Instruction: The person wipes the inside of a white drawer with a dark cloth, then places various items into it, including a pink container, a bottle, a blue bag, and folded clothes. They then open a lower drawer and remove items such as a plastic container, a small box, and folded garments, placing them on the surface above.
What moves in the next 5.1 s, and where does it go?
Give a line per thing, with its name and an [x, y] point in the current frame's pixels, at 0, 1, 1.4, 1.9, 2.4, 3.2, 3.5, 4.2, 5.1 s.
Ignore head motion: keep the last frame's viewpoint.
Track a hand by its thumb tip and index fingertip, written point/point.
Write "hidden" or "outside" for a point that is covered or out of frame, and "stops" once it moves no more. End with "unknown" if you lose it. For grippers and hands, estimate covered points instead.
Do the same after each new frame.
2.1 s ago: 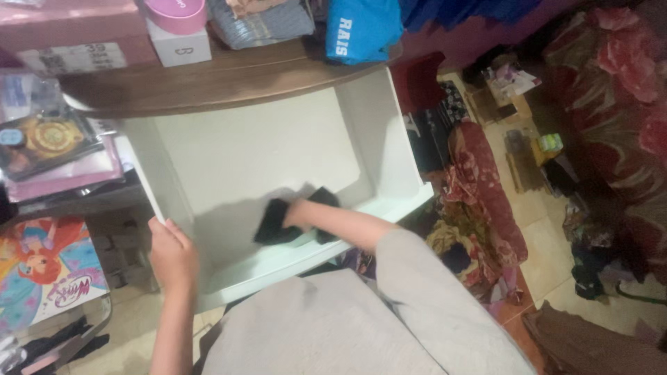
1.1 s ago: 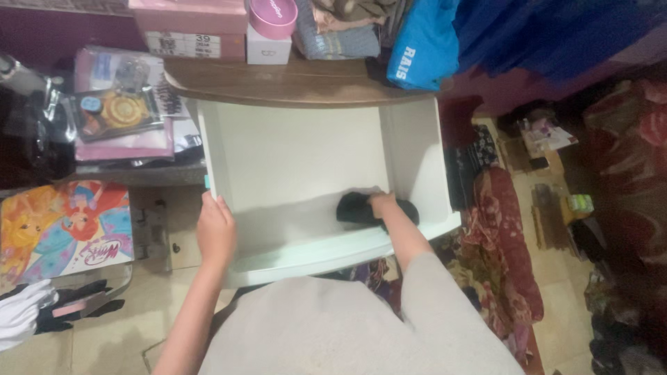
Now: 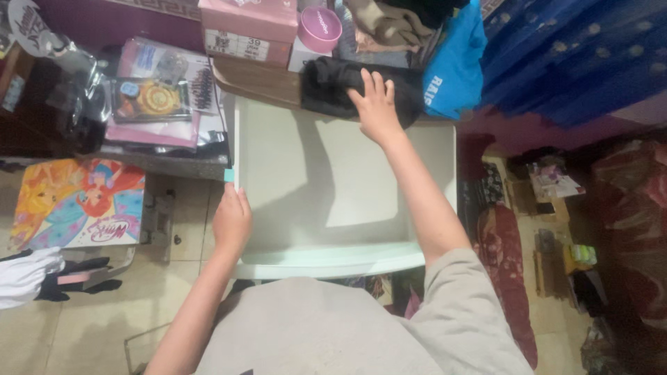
dark cloth: [356, 92] [372, 90] stops
white plastic drawer: [342, 192] [355, 194] [355, 194] [355, 194] [355, 194] [355, 194] [355, 194] [355, 194] [351, 177]
pink box with plastic pouch on top: [250, 25] outside outside outside [241, 49] [305, 181] [323, 193] [292, 165] [283, 163]
left hand: [241, 190]/[236, 188] outside outside outside/[196, 6] [192, 76]/[204, 67] [272, 245]/[256, 225] [295, 222]/[284, 207] [303, 220]/[262, 206] [328, 243]/[321, 240]
right hand: [365, 112]/[349, 92] [322, 185]/[311, 164] [287, 54]/[299, 11] [257, 73]/[266, 28] [290, 93]/[273, 99] [353, 198]/[331, 195] [363, 199]/[342, 202] [319, 162]/[310, 156] [307, 158]/[302, 145]

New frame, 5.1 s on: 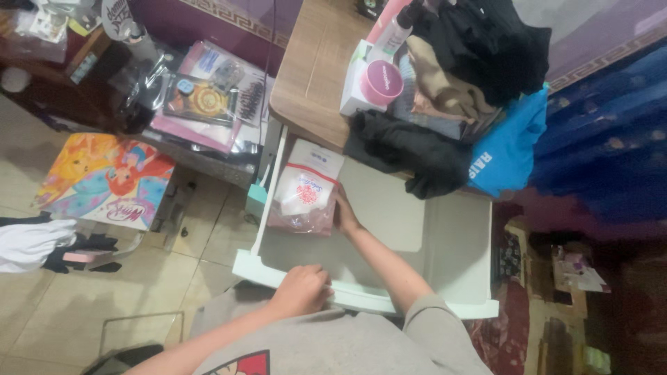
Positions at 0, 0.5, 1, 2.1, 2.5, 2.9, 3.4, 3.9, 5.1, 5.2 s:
white plastic drawer: [373, 231] [373, 226] [380, 227] [371, 235] [362, 226] [385, 240] stops
pink box with plastic pouch on top: [306, 190] [302, 182] [301, 181] [302, 180] [300, 174] [312, 181] stops
round pink container on small white box: [379, 83] [379, 83] [379, 83] [379, 83] [379, 83] [379, 83] [381, 79] [358, 102] [319, 253] [314, 253]
small bottle with black cap: [394, 34] [394, 34] [394, 34] [394, 34] [394, 34] [394, 34] [394, 34] [380, 30] [302, 223] [302, 224]
left hand: [331, 292]/[324, 286] [330, 278]/[323, 277] [336, 263]/[318, 268] [329, 267]/[318, 267] [326, 265]/[315, 264] [329, 259]/[319, 257] [366, 70]/[350, 40] [396, 41]/[381, 8] [318, 228]/[302, 203] [318, 229]/[300, 204]
right hand: [331, 192]/[330, 177] [331, 182]/[326, 169] [332, 178]/[332, 163] [307, 219]/[323, 168] [302, 211]/[331, 160] [350, 167]/[354, 144] [354, 80]/[402, 67] [348, 117]/[380, 80] [328, 272]/[323, 239] [316, 269]/[314, 240]

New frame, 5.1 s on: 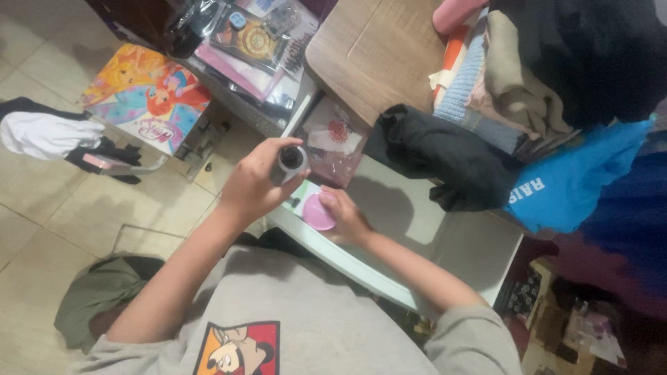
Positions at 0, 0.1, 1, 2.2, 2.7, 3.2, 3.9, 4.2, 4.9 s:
dark cloth: [444, 158] [444, 158] [444, 158] [444, 158] [444, 158] [444, 158] [444, 158] [444, 158] [409, 112]
round pink container on small white box: [317, 210] [313, 210] [304, 203] [310, 181] stops
small bottle with black cap: [291, 162] [290, 163] [293, 177] [269, 165] hidden hidden hidden hidden [307, 145]
pink pump bottle: [456, 14] [456, 14] [456, 14] [456, 14] outside [271, 154] [288, 99] [303, 86] [331, 96]
left hand: [307, 174]/[297, 141] [306, 174]/[294, 141] [296, 186]/[295, 165] [300, 164]/[296, 148] [304, 164]/[294, 160] [276, 151]/[272, 142] [248, 135]/[249, 120] [303, 156]/[308, 127] [354, 75]/[389, 60]
right hand: [318, 231]/[322, 197] [309, 225]/[314, 195] [308, 222]/[312, 194] outside outside [304, 205]/[296, 186] [297, 144]/[281, 122] [292, 123]/[295, 93] [543, 217]/[583, 208]

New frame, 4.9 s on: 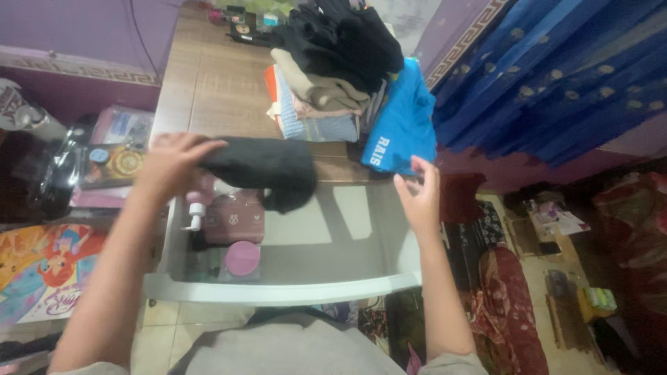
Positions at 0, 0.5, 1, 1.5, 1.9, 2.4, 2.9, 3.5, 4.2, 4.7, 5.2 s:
dark cloth: [261, 169] [220, 128] [223, 115] [215, 115] stops
blue printed folded shirt: [402, 123] [410, 125] [452, 172] [313, 230] [308, 249] [307, 259] stops
folded lilac cloth: hidden [384, 112] [384, 112] [384, 112] [384, 112] [384, 112] [384, 112] [387, 105] [407, 163] [384, 157] [378, 164]
light gray cloth: hidden hidden hidden hidden hidden hidden hidden hidden [422, 115] [385, 116] [385, 116]
salmon pink garment: hidden hidden [395, 135] [395, 135] [395, 135] [395, 135] [395, 135] [416, 124] [450, 186] [439, 167] [407, 175]
black garment: [373, 42] [373, 42] [373, 42] [373, 42] [373, 42] [373, 42] [373, 42] [373, 42] [373, 42] [373, 42] [395, 83]
left hand: [203, 168]/[221, 143] [186, 77]/[192, 75] [252, 125]/[237, 88] [284, 232]/[287, 210] [282, 266]/[279, 254] [284, 252]/[298, 211] [310, 225]/[313, 219] [368, 152]/[360, 142] [394, 163]/[385, 148] [365, 159]/[362, 147] [365, 166]/[348, 149]
right hand: [396, 178]/[412, 157] [385, 150]/[412, 124] [468, 220]/[484, 194] [348, 234]/[337, 223] [327, 273]/[311, 257] [327, 244]/[317, 224] [391, 189]/[375, 176] [420, 111]/[414, 115] [456, 179]/[449, 172] [423, 118]/[422, 106] [404, 91]/[431, 58]

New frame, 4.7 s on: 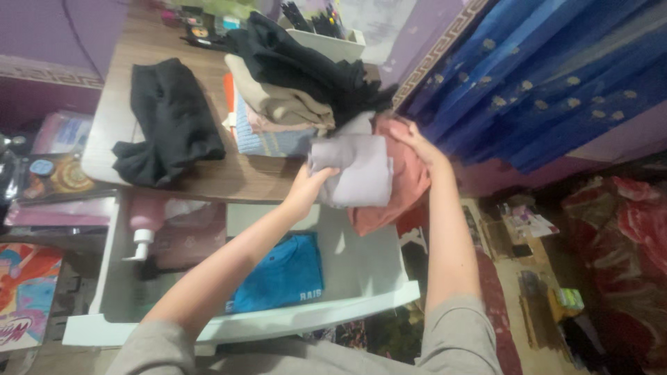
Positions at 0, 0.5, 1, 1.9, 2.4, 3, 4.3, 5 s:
folded lilac cloth: [352, 170] [347, 178] [348, 174] [351, 177] [353, 173] [355, 171] [345, 172] [333, 171]
salmon pink garment: [401, 182] [354, 194] stops
black garment: [363, 94] [362, 93] [359, 97] [444, 104] [365, 275] [341, 262] [335, 263] [321, 281]
beige and black folded clothes: [287, 81] [287, 81] [287, 81] [287, 81] [287, 81] [287, 81] [287, 81] [264, 66]
left hand: [334, 171]/[332, 159] [333, 179]/[317, 161] [332, 177]/[316, 159] [336, 180]/[318, 165] [340, 176]/[320, 157] [341, 173]/[321, 159] [329, 174]/[309, 148] [324, 176]/[314, 154]
right hand: [391, 128]/[391, 115] [371, 101]/[396, 69] [344, 97]/[330, 82] [476, 113]/[483, 93] [385, 279]/[380, 255] [332, 234]/[333, 209] [310, 288]/[321, 278] [280, 89]/[280, 32]

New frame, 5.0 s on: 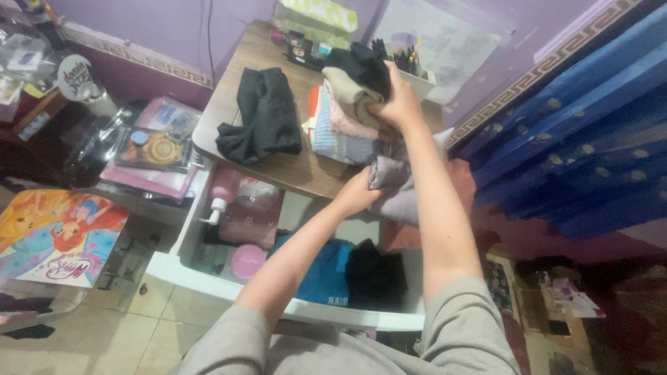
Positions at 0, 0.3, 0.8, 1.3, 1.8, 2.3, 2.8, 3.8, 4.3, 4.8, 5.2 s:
folded lilac cloth: [396, 187] [403, 186] [408, 187] [406, 196] [407, 197] [404, 194] [391, 203] [289, 247] [270, 267] [257, 271] [249, 290]
light gray cloth: [440, 142] [440, 142] [440, 142] [440, 142] [440, 142] [440, 142] [440, 142] [443, 168] [307, 251] [283, 242] [281, 260]
beige and black folded clothes: [360, 85] [428, 65] [427, 270] [375, 252] [376, 269] [379, 260] stops
left hand: [387, 190]/[381, 169] [389, 190]/[384, 169] [389, 196]/[387, 177] [392, 195]/[388, 176] [391, 197]/[389, 177] [391, 193]/[384, 174] [375, 203]/[362, 185] [267, 248]/[272, 237] [278, 245]/[299, 239] [268, 262]/[281, 251] [256, 283]/[269, 270]
right hand: [369, 107]/[382, 61] [426, 82]/[445, 63] [458, 277]/[459, 266] [385, 272]/[391, 243] [370, 309]/[364, 277] [422, 236]/[427, 220] [407, 221]/[412, 211] [468, 169]/[460, 160] [340, 254]/[342, 232] [278, 289]/[298, 271] [254, 289]/[272, 270]

